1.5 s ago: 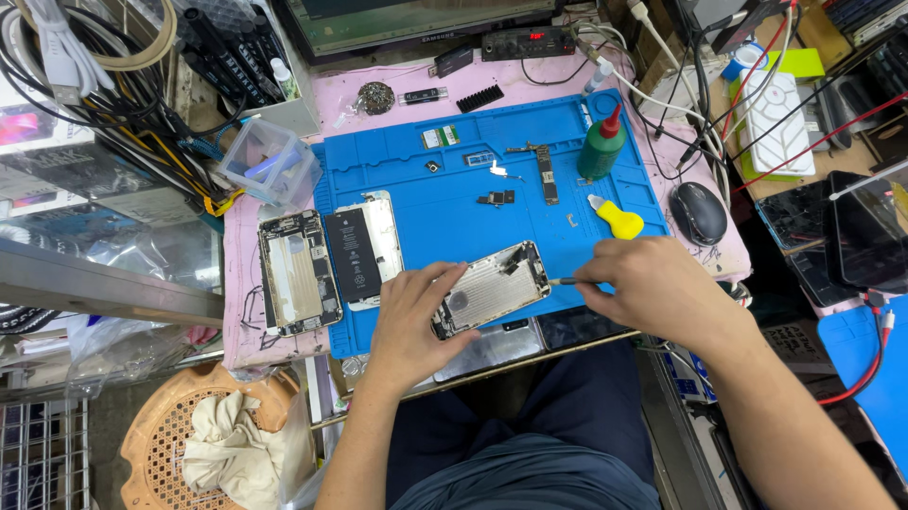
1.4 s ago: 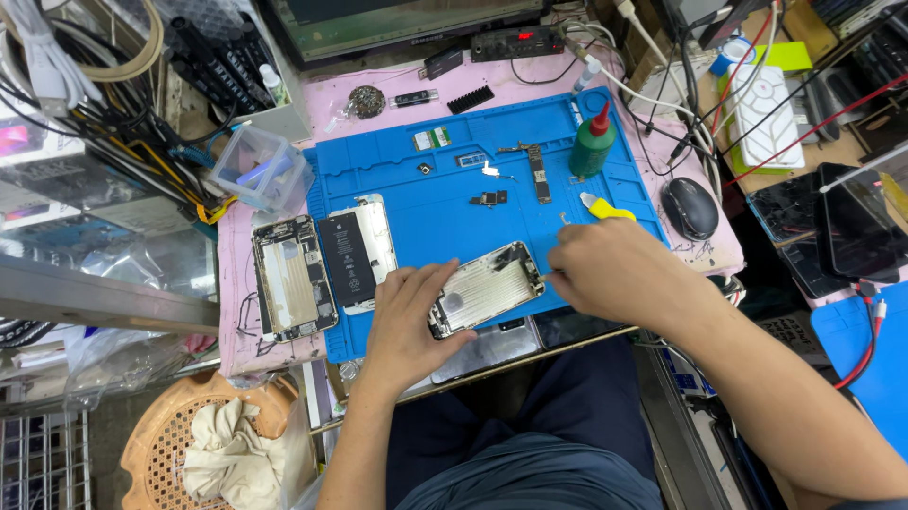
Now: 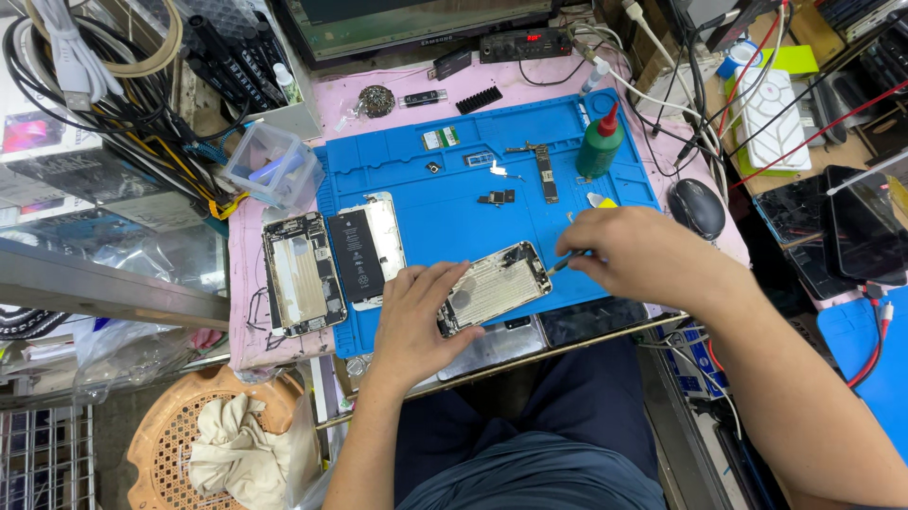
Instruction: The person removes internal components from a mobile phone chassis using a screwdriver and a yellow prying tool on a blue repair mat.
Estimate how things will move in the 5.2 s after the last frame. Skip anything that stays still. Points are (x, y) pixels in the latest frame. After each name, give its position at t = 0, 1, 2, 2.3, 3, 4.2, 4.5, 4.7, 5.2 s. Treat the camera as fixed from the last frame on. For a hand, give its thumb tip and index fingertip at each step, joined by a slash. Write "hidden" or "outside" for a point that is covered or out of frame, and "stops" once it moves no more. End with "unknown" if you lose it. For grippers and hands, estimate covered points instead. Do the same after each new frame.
red-capped precision screwdriver: (570, 258) (598, 266) hidden hidden (616, 235) (612, 269) stops
right hand: (575, 272)/(565, 256) (599, 273)/(599, 264) (568, 279)/(547, 268) (557, 275)/(541, 255) (612, 239)/(619, 229) (563, 292)/(558, 280) (554, 293)/(551, 287) stops

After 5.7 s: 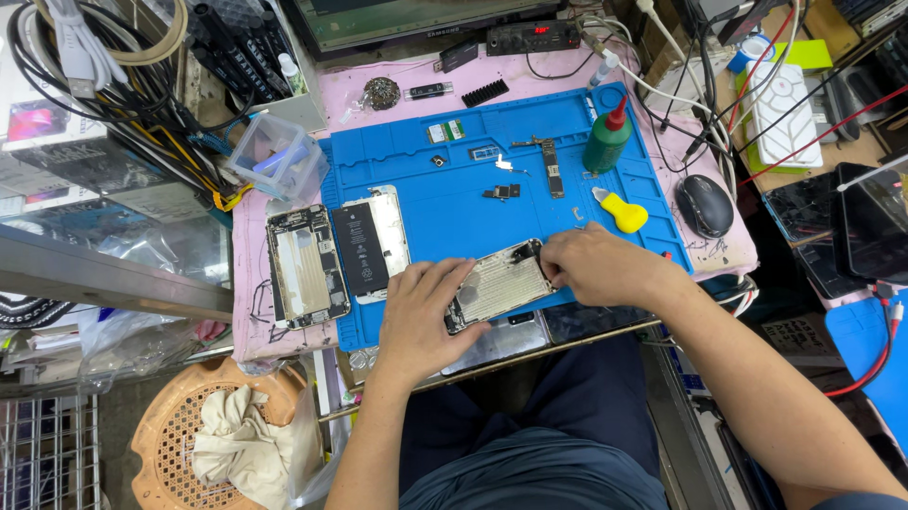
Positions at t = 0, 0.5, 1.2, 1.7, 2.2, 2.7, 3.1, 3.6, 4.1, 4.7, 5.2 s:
red-capped precision screwdriver: (616, 250) (618, 238) (619, 240) (619, 236) (615, 270) (609, 259) (606, 287) (602, 280) (596, 277) stops
right hand: (563, 283)/(561, 282) (615, 245)/(621, 233) (578, 228)/(578, 221) (571, 225)/(574, 219) (584, 295)/(590, 260) (623, 270)/(612, 254) (599, 294)/(599, 281) (594, 290)/(593, 278) (590, 288)/(590, 278) (588, 288)/(579, 277) (586, 287)/(577, 276)

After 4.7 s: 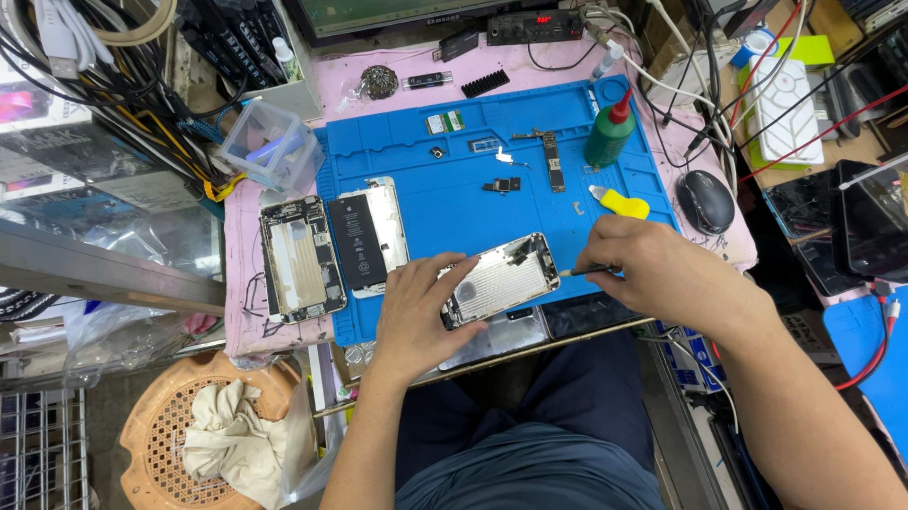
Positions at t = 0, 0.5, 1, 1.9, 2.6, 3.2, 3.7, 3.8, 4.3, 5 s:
red-capped precision screwdriver: (596, 268) (594, 265) (595, 265) (595, 265) (583, 265) (572, 265) (581, 265) (593, 263) (622, 233) (624, 236)
right hand: (590, 281)/(581, 270) (588, 280)/(579, 269) (587, 280)/(581, 270) (588, 278)/(584, 269) (579, 277)/(576, 280) (557, 277)/(561, 252) (585, 277)/(579, 266) (595, 274)/(592, 264) (626, 241)/(632, 234) (544, 276)/(560, 275)

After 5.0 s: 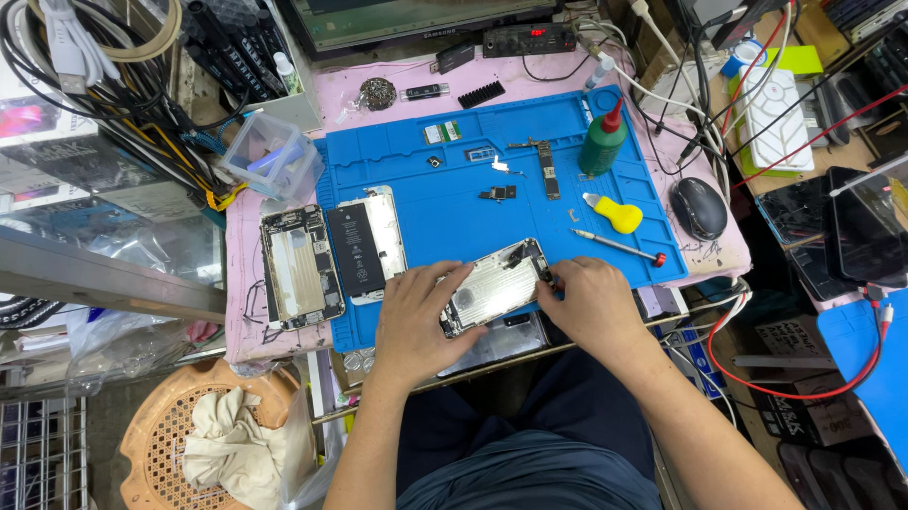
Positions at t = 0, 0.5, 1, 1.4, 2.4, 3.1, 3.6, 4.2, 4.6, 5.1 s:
silver phone chassis: (495, 288) (495, 289) (498, 285) (513, 287) (528, 297) stops
yellow prying tool: (617, 214) (617, 214) (617, 214) (623, 211) (569, 281) (559, 276) (553, 275) (541, 275) stops
left hand: (483, 336)/(467, 268) (482, 336)/(468, 267) (486, 333)/(468, 265) (518, 336)/(481, 275) (515, 253)/(525, 234) (512, 241)/(520, 230) (511, 239)/(520, 227) (511, 239)/(518, 229) (510, 240)/(515, 229) (507, 245)/(512, 240)
right hand: (541, 285)/(558, 284) (544, 277)/(561, 285) (592, 258)/(591, 248) (625, 226)/(630, 203) (549, 295)/(559, 265) (537, 294)/(547, 264) (529, 293)/(542, 262) (512, 301)/(531, 257) stops

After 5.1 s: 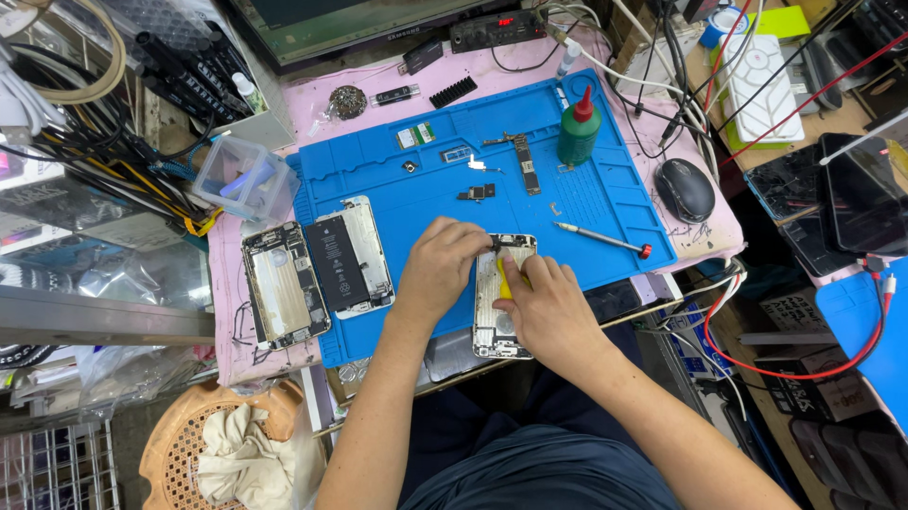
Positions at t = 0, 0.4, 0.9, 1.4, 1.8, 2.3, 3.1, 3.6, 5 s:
silver phone chassis: (505, 296) (505, 296) (506, 298) (505, 283) (504, 278) (504, 277) (484, 278) (476, 286) (477, 287)
red-capped precision screwdriver: (603, 238) (603, 238) (603, 238) (592, 231) (586, 229) (602, 216) (634, 172) (566, 223) (545, 241)
yellow prying tool: (504, 276) (501, 277) (573, 265) (583, 258) stops
left hand: (481, 247)/(486, 242) (479, 247)/(485, 239) (481, 255)/(485, 237) (525, 327)/(489, 253) (513, 323)/(487, 267) (513, 323)/(486, 266) (487, 326)/(458, 257) (467, 329)/(465, 259) (472, 330)/(483, 285)
right hand: (497, 306)/(505, 255) (492, 304)/(504, 256) (575, 288)/(572, 256) (598, 236)/(594, 214) (566, 228)/(567, 222) (563, 208)/(566, 204) (616, 188)/(604, 166) (586, 236)/(573, 213) (553, 252)/(542, 244)

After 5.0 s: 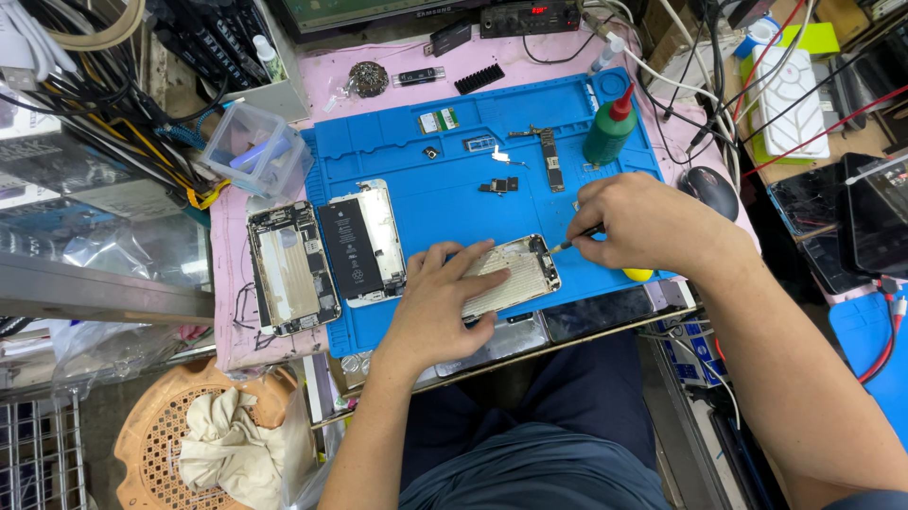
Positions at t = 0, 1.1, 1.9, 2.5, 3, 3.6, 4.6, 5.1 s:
red-capped precision screwdriver: (580, 238) (556, 247) (578, 233) (569, 230) (570, 234) (613, 220) (628, 224) (612, 208)
right hand: (584, 250)/(572, 240) (557, 250)/(574, 239) (569, 237)/(564, 198) (562, 241)/(558, 213) (558, 240)/(562, 218) (611, 230)/(619, 210) (610, 230)/(612, 219) (593, 212)/(589, 205)

